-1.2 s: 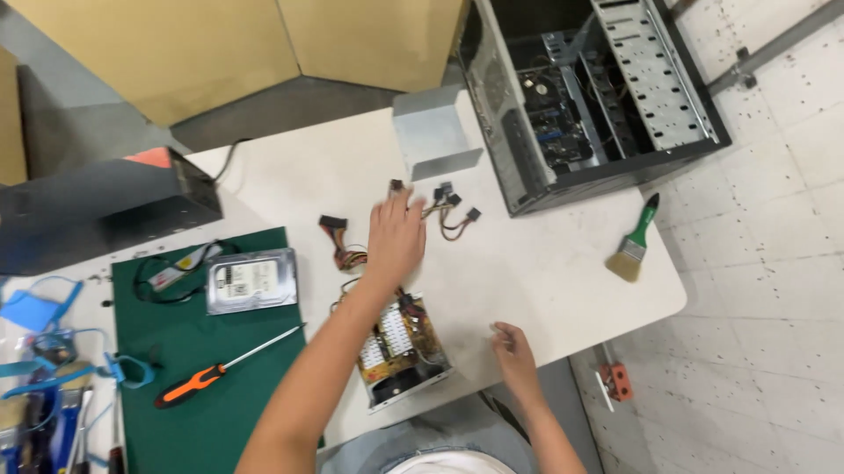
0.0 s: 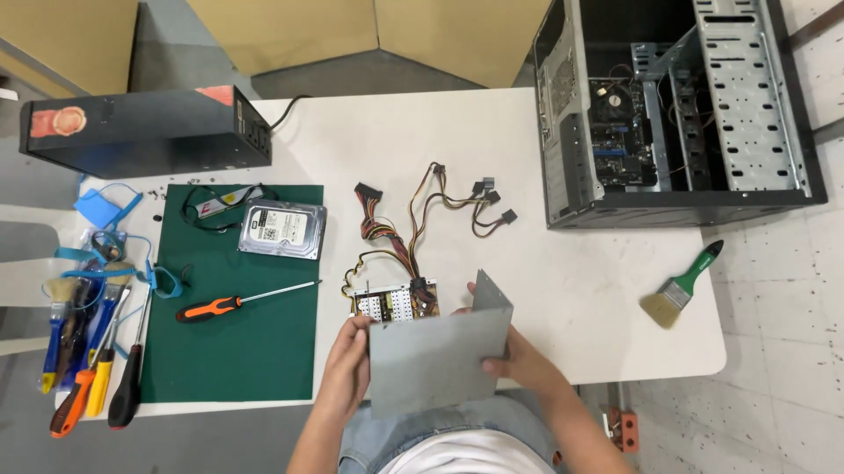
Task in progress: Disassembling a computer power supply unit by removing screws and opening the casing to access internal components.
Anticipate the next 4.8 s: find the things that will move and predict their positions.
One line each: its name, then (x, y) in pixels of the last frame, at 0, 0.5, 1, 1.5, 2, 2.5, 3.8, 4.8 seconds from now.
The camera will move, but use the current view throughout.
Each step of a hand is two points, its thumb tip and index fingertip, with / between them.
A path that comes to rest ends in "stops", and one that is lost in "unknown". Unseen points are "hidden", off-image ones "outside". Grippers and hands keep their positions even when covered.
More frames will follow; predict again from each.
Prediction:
grey metal power supply cover: (438, 355) (419, 333) (461, 320) (373, 414) (391, 398) (409, 366) (409, 340) (407, 338)
left hand: (362, 335)/(375, 326) (332, 350)/(338, 306) (428, 402)/(408, 337) (324, 454)/(302, 349) (341, 410)/(342, 335) (361, 369)/(354, 330) (366, 335)/(362, 318) (371, 330)/(358, 318)
right hand: (485, 363)/(473, 292) (467, 337)/(456, 297) (382, 369)/(379, 327) (359, 424)/(366, 375) (450, 454)/(475, 353) (453, 370)/(457, 323) (446, 337)/(450, 319) (432, 331)/(443, 321)

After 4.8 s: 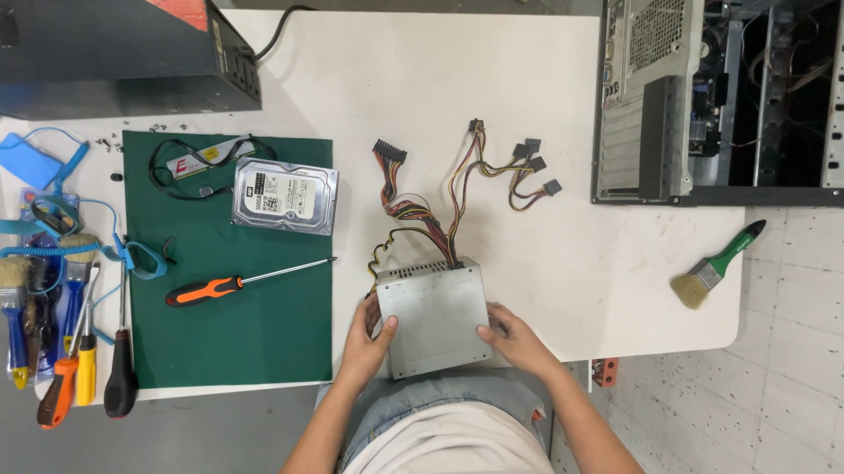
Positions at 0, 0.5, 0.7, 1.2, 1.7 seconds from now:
grey metal power supply cover: (434, 321) (441, 316) (453, 313) (470, 310) (476, 307)
power supply unit with cables: (430, 313) (437, 310) (446, 309) (457, 307) (461, 304)
left hand: (395, 313)/(375, 293) (403, 310)/(384, 292) (412, 308)/(395, 288) (395, 279)/(395, 264) (397, 232)/(376, 219)
right hand: (467, 321)/(472, 302) (477, 296)/(483, 295) (479, 295)/(486, 296) (508, 307)/(487, 313) (513, 307)/(492, 313)

